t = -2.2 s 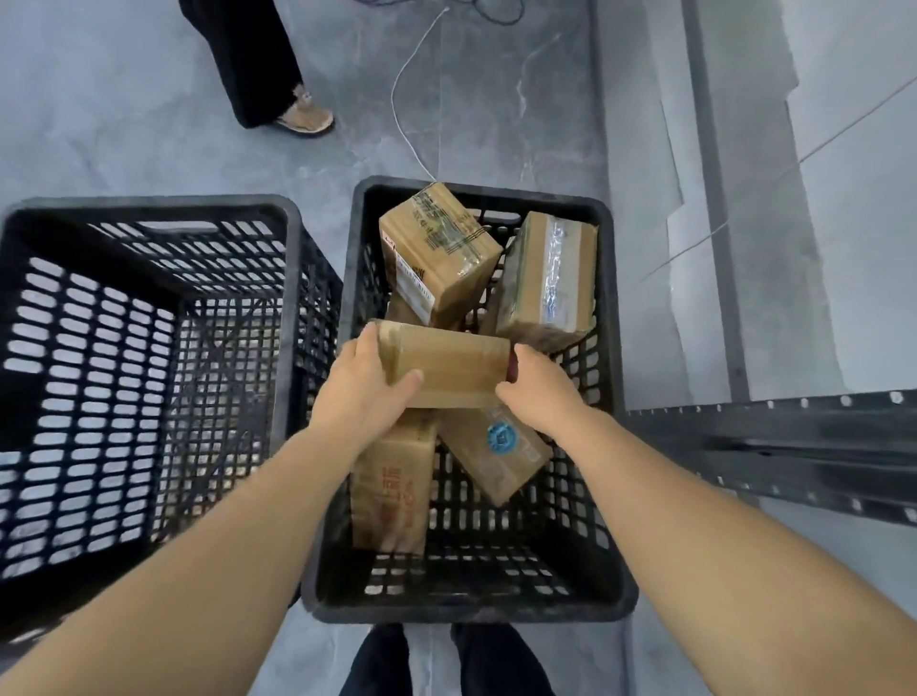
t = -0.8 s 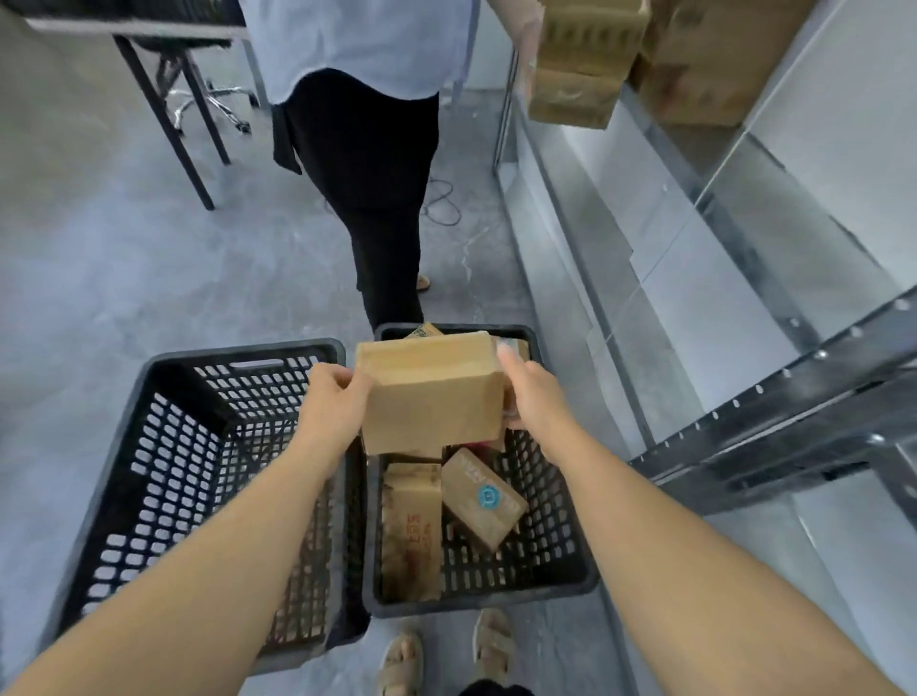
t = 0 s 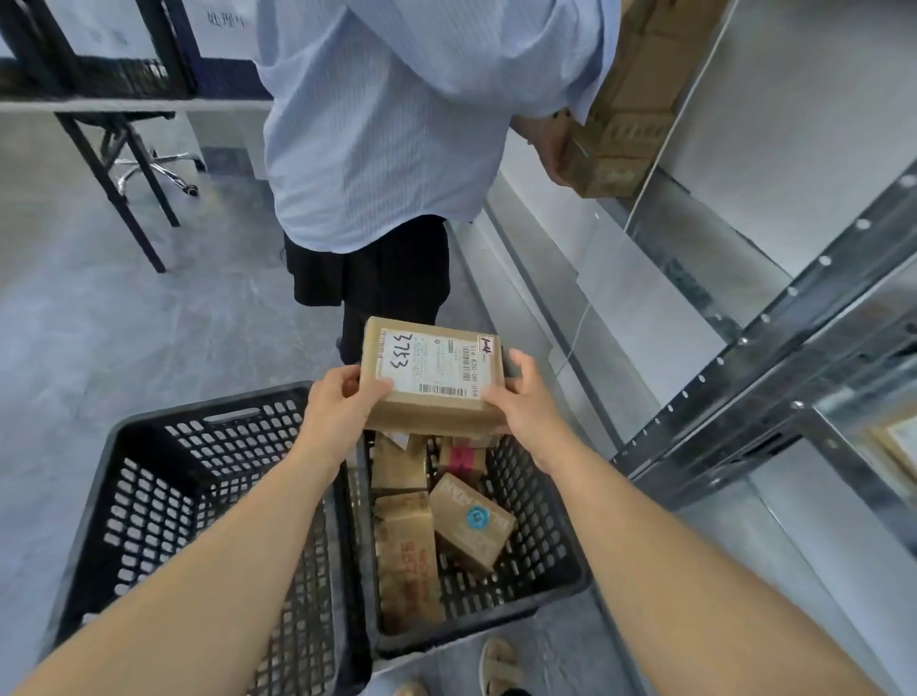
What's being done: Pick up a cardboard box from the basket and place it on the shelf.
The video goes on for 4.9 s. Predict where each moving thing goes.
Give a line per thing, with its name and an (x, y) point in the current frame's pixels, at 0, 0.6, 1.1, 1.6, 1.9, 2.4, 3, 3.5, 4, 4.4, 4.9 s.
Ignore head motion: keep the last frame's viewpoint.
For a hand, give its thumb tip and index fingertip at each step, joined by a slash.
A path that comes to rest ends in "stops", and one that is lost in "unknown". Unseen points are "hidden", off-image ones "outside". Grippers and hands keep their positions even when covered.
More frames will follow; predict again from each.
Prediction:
cardboard box marked 1-4 and 3753: (433, 377) (491, 381) (734, 436) outside hidden hidden hidden hidden hidden hidden hidden
left hand: (387, 376)/(365, 364) (458, 415)/(432, 372) (703, 517)/(642, 455) outside unknown
right hand: (476, 384)/(501, 346) (552, 363)/(579, 335) (742, 512)/(787, 429) outside unknown

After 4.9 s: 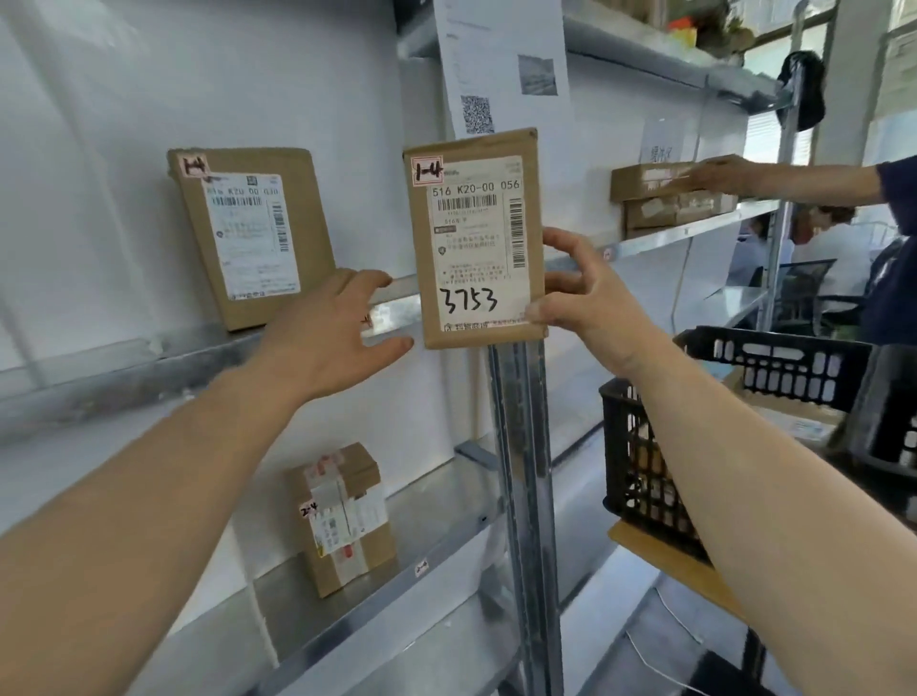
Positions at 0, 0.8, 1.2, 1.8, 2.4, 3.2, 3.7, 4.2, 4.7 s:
cardboard box marked 1-4 and 3753: (476, 240) (407, 206) (396, 227) (407, 222) (407, 222) hidden hidden hidden hidden
left hand: (409, 335)/(388, 272) (392, 257)/(369, 227) (385, 270)/(362, 247) (403, 273)/(372, 230) (196, 581)/(131, 554) unknown
right hand: (526, 316)/(531, 238) (435, 256)/(430, 203) (432, 260)/(423, 215) (440, 272)/(437, 222) (264, 498)/(244, 449) unknown

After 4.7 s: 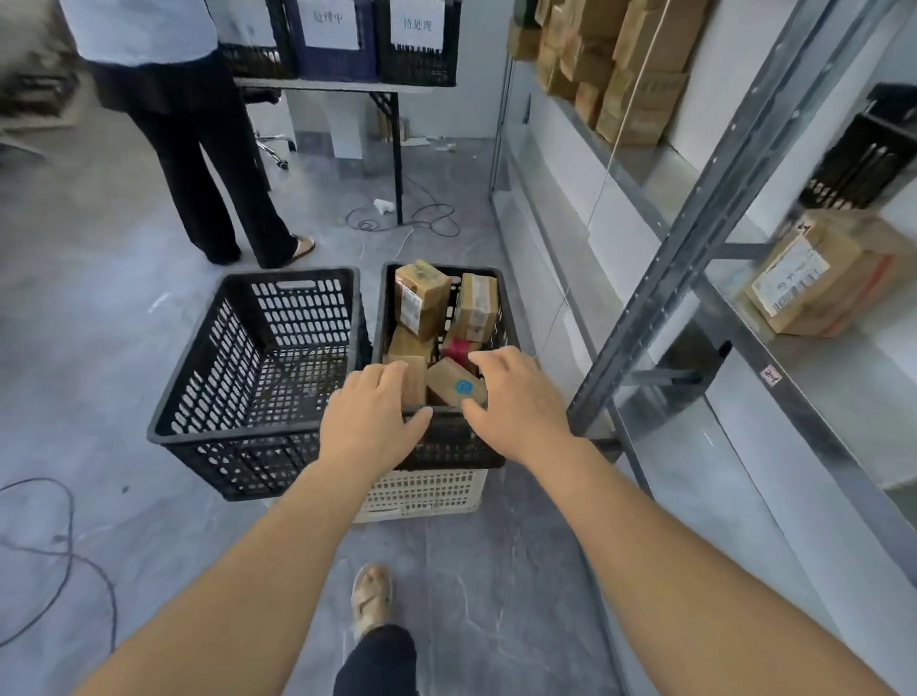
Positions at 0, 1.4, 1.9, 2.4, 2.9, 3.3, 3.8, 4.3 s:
cardboard box with black print, marked 2-4: (421, 297) (420, 279) (425, 293) (421, 266) (404, 216) (412, 204) (488, 230) (639, 346)
left hand: (432, 399)/(403, 353) (412, 269)/(394, 255) (401, 282)/(409, 267) (414, 235)/(405, 211) (389, 196)/(376, 175) (389, 175)/(388, 149) (465, 206)/(477, 163) (539, 274)/(570, 241)
right hand: (461, 392)/(468, 347) (434, 295)/(443, 287) (436, 300)/(445, 283) (440, 224)/(442, 237) (422, 211)/(427, 184) (422, 223)/(441, 184) (480, 262)/(522, 209) (597, 430)/(701, 357)

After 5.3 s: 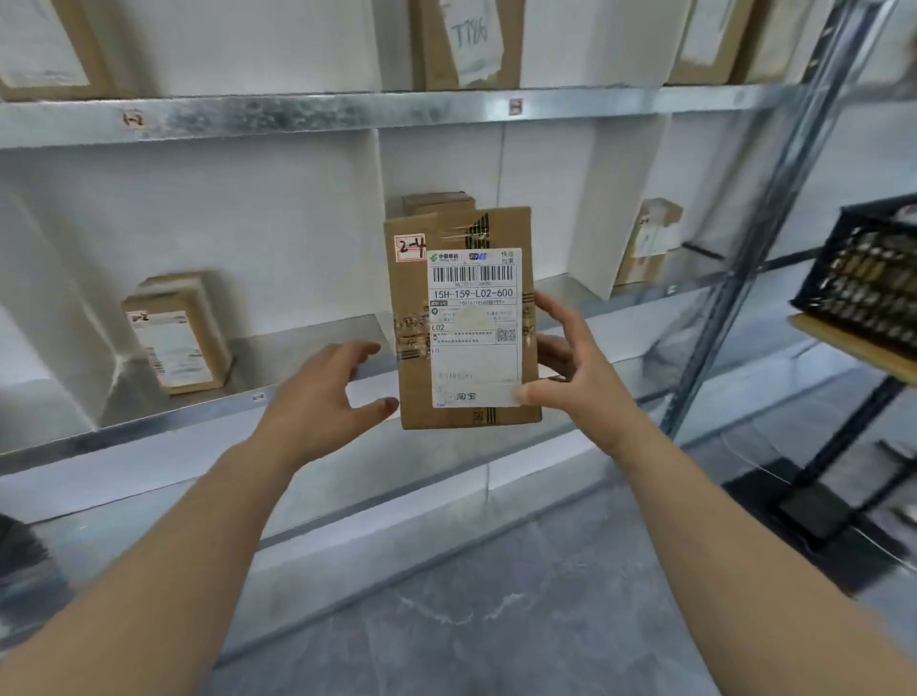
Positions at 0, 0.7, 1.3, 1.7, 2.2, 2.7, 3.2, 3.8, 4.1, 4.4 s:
cardboard box with black print, marked 2-4: (463, 319) (639, 230) (759, 208) (817, 195) (779, 203) (710, 205) (697, 222) (706, 222) stops
left hand: (400, 395)/(378, 339) (573, 286)/(562, 246) (675, 270)/(665, 238) (780, 244)/(756, 220) (755, 245)/(739, 227) (691, 247)/(677, 230) (679, 259)/(662, 249) (715, 267)/(690, 251) (709, 283)/(680, 274) (698, 316)/(667, 310)
right hand: (513, 395)/(527, 294) (662, 287)/(689, 222) (774, 260)/(804, 202) (829, 243)/(856, 187) (790, 245)/(797, 198) (725, 236)/(718, 216) (709, 254)/(703, 237) (724, 264)/(720, 242) (722, 274)/(707, 257) (710, 300)/(688, 280)

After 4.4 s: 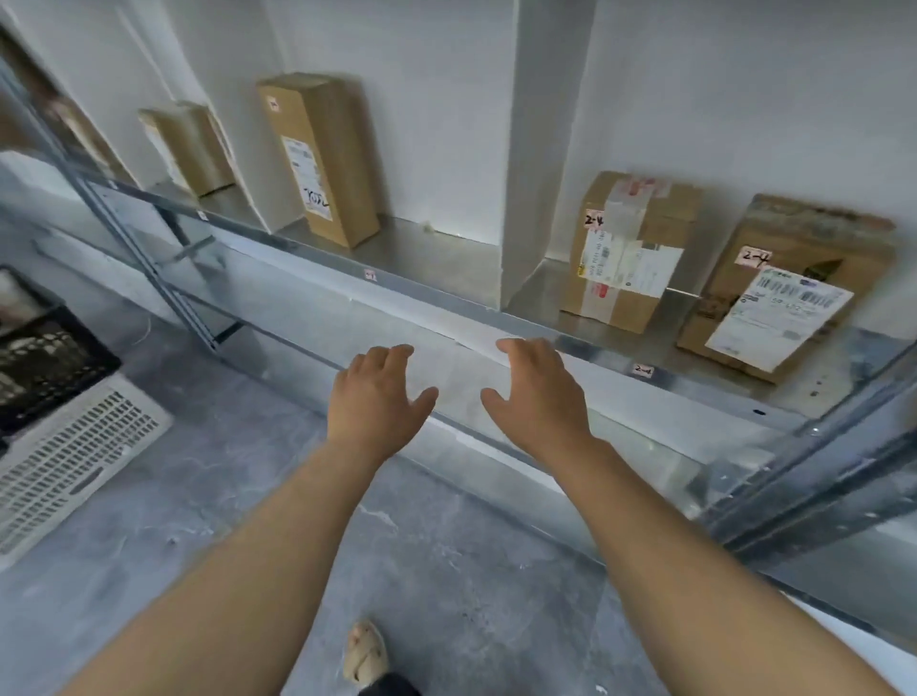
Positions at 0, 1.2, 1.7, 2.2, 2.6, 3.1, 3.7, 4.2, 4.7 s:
left hand: (432, 387)/(405, 347) outside outside outside outside outside outside outside outside
right hand: (477, 383)/(496, 336) outside outside outside outside outside outside outside outside

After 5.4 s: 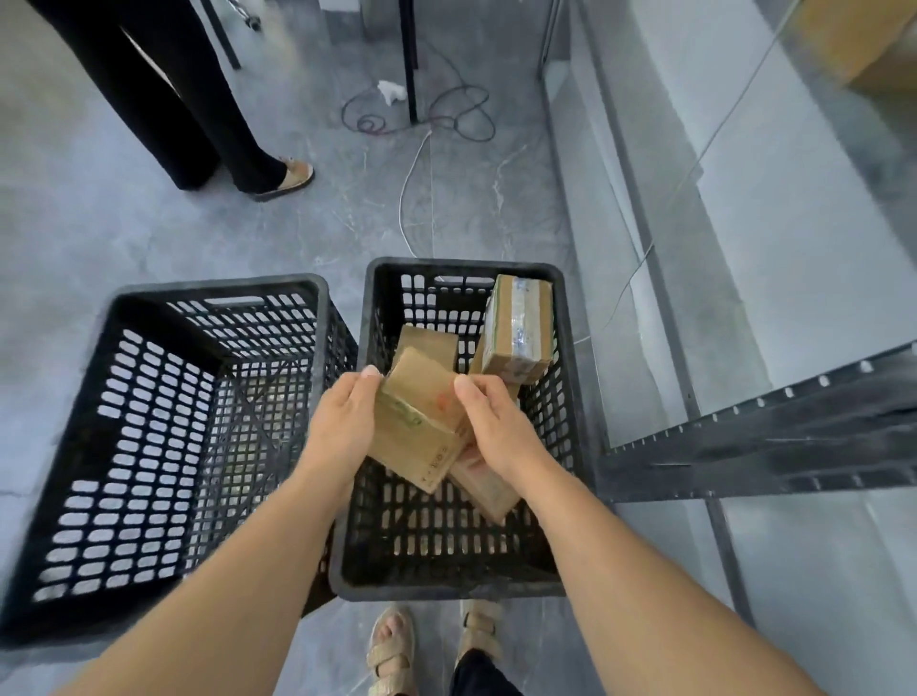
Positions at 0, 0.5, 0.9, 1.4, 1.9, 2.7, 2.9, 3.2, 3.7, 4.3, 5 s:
tall cardboard box with red print, marked 1-2: (420, 418) (382, 376) (349, 326) (355, 267) (336, 283) hidden hidden hidden hidden hidden hidden
left hand: (371, 368)/(389, 383) (384, 416)/(343, 348) (320, 388)/(345, 384) (306, 384)/(323, 334) (243, 247)/(199, 85) unknown
right hand: (460, 375)/(459, 377) (413, 400)/(432, 388) (402, 377)/(416, 349) (384, 380)/(422, 329) (491, 413)/(599, 259) outside unknown

